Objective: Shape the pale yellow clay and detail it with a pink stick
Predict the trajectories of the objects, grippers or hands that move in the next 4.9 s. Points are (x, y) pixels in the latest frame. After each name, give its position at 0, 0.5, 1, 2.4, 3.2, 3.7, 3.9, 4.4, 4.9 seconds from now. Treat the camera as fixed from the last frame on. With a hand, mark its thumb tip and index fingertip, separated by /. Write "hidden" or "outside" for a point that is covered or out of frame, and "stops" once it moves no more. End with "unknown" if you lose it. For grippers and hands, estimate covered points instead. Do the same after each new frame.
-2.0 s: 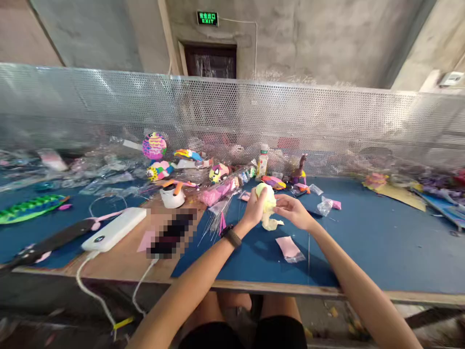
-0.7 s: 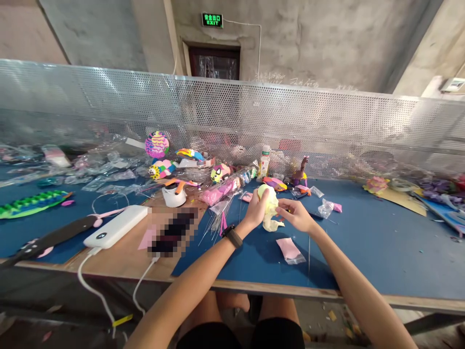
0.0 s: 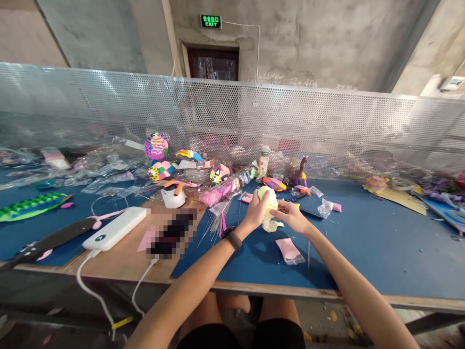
large pale yellow clay piece: (268, 202) (270, 201) (268, 202) (268, 201) (270, 208) (270, 208) (271, 206) (262, 199) (259, 194)
left hand: (268, 191)/(266, 195) (269, 190)/(267, 196) (269, 191)/(267, 196) (269, 190)/(267, 195) (271, 192)/(270, 198) (271, 191)/(274, 195) (275, 195)/(276, 195) (254, 183)/(265, 188) (247, 178)/(262, 181)
right hand: (269, 211)/(269, 211) (269, 213)/(275, 216) (270, 214)/(270, 211) (274, 203)/(272, 210) (274, 202)/(271, 208) (274, 209)/(272, 213) (274, 208)/(272, 212) (286, 195)/(277, 197) (267, 211)/(263, 208)

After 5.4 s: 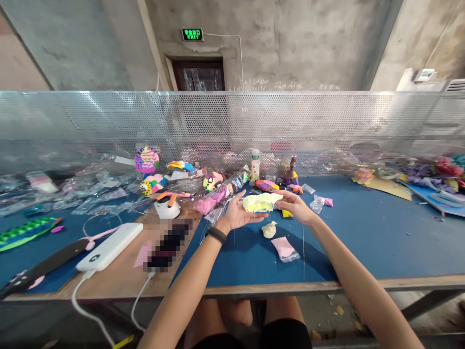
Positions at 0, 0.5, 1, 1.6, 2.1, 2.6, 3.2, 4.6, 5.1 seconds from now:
large pale yellow clay piece: (261, 203) (259, 205) (257, 210) (261, 211) (261, 212) (259, 210) (261, 208) (263, 205) (264, 207)
left hand: (249, 193)/(264, 201) (256, 209)/(256, 199) (254, 223)/(256, 204) (269, 217)/(261, 205) (268, 220)/(266, 207) (255, 214)/(257, 205) (254, 209)/(258, 202) (254, 208)/(251, 206) (254, 212)/(255, 220)
right hand: (276, 203)/(271, 193) (273, 204)/(270, 198) (274, 207)/(270, 203) (271, 208)/(268, 207) (273, 207)/(266, 209) (269, 211)/(268, 209) (263, 223)/(265, 193) (267, 212)/(266, 196) (273, 212)/(266, 195)

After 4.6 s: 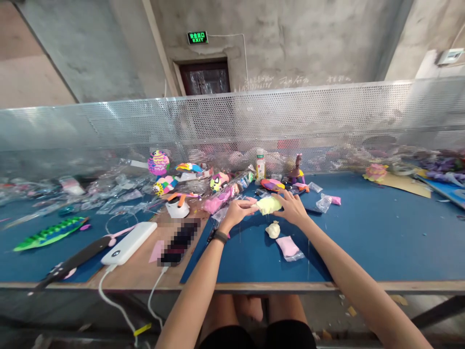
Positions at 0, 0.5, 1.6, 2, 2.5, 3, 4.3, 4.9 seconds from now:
light pink clay packet: (289, 248) (289, 248) (289, 248) (289, 248) (289, 248) (289, 248) (287, 247) (293, 239)
left hand: (258, 207)/(256, 205) (259, 211)/(261, 219) (250, 206)/(246, 212) unknown
right hand: (273, 211)/(271, 195) (279, 211)/(271, 194) (283, 200)/(289, 207) (293, 194)/(291, 199) (280, 214)/(270, 219) (287, 220)/(277, 225) (283, 249)/(284, 240) (292, 241)/(288, 230)

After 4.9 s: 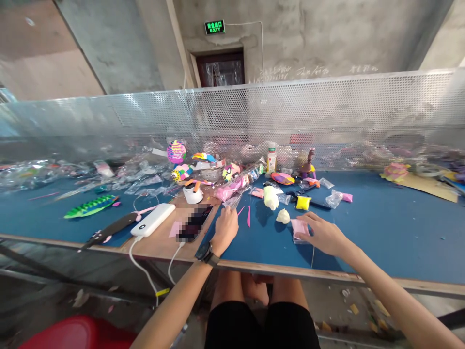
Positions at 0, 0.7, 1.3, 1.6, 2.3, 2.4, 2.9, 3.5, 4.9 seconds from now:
long bag of colored clay packs: (238, 183) (238, 183) (238, 183) (240, 181) (234, 173) (232, 171) (231, 160) (239, 182) (232, 190)
small crumpled clear wrapper: (333, 199) (332, 200) (328, 199) (322, 198) (315, 197) (314, 196) hidden hidden hidden
left hand: (233, 216)/(235, 216) (246, 212)/(243, 215) (247, 210)/(242, 212) (249, 187)/(251, 177) (238, 170)/(237, 170) (234, 165)/(233, 165) (231, 154)/(230, 151) (240, 180)/(244, 174) (199, 191)/(190, 178)
right hand: (298, 232)/(295, 222) (332, 198)/(328, 190) (331, 196)/(332, 193) (329, 198)/(321, 188) (317, 194)/(310, 193) (316, 195)/(310, 193) (313, 197)/(308, 195) stops

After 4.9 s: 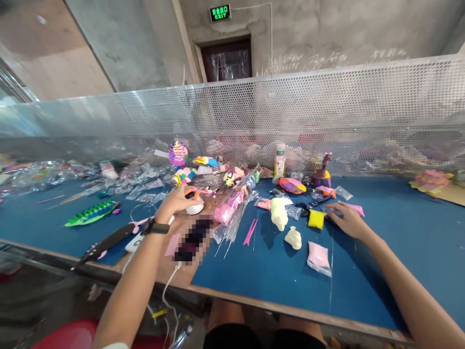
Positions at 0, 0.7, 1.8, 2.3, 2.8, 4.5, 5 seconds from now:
white cup with orange top: (194, 203) hidden (211, 200) stops

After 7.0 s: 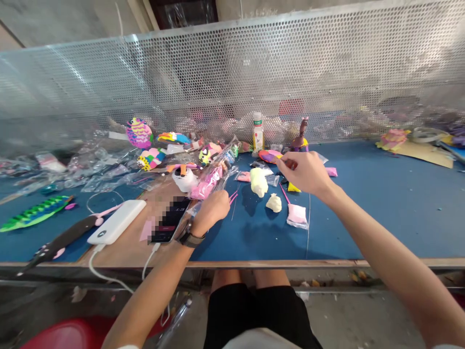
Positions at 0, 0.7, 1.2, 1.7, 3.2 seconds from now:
thin pink detailing stick: (278, 159) (274, 176) (281, 168) (280, 176) (279, 180)
left hand: (228, 197)/(227, 202) (253, 184)/(258, 166) (263, 196)/(257, 165) (265, 192)/(261, 171) (271, 198)/(265, 177)
right hand: (279, 161)/(281, 171) (271, 175)/(271, 181) (279, 168)/(278, 169) (276, 171)/(276, 177) (271, 186)/(266, 189)

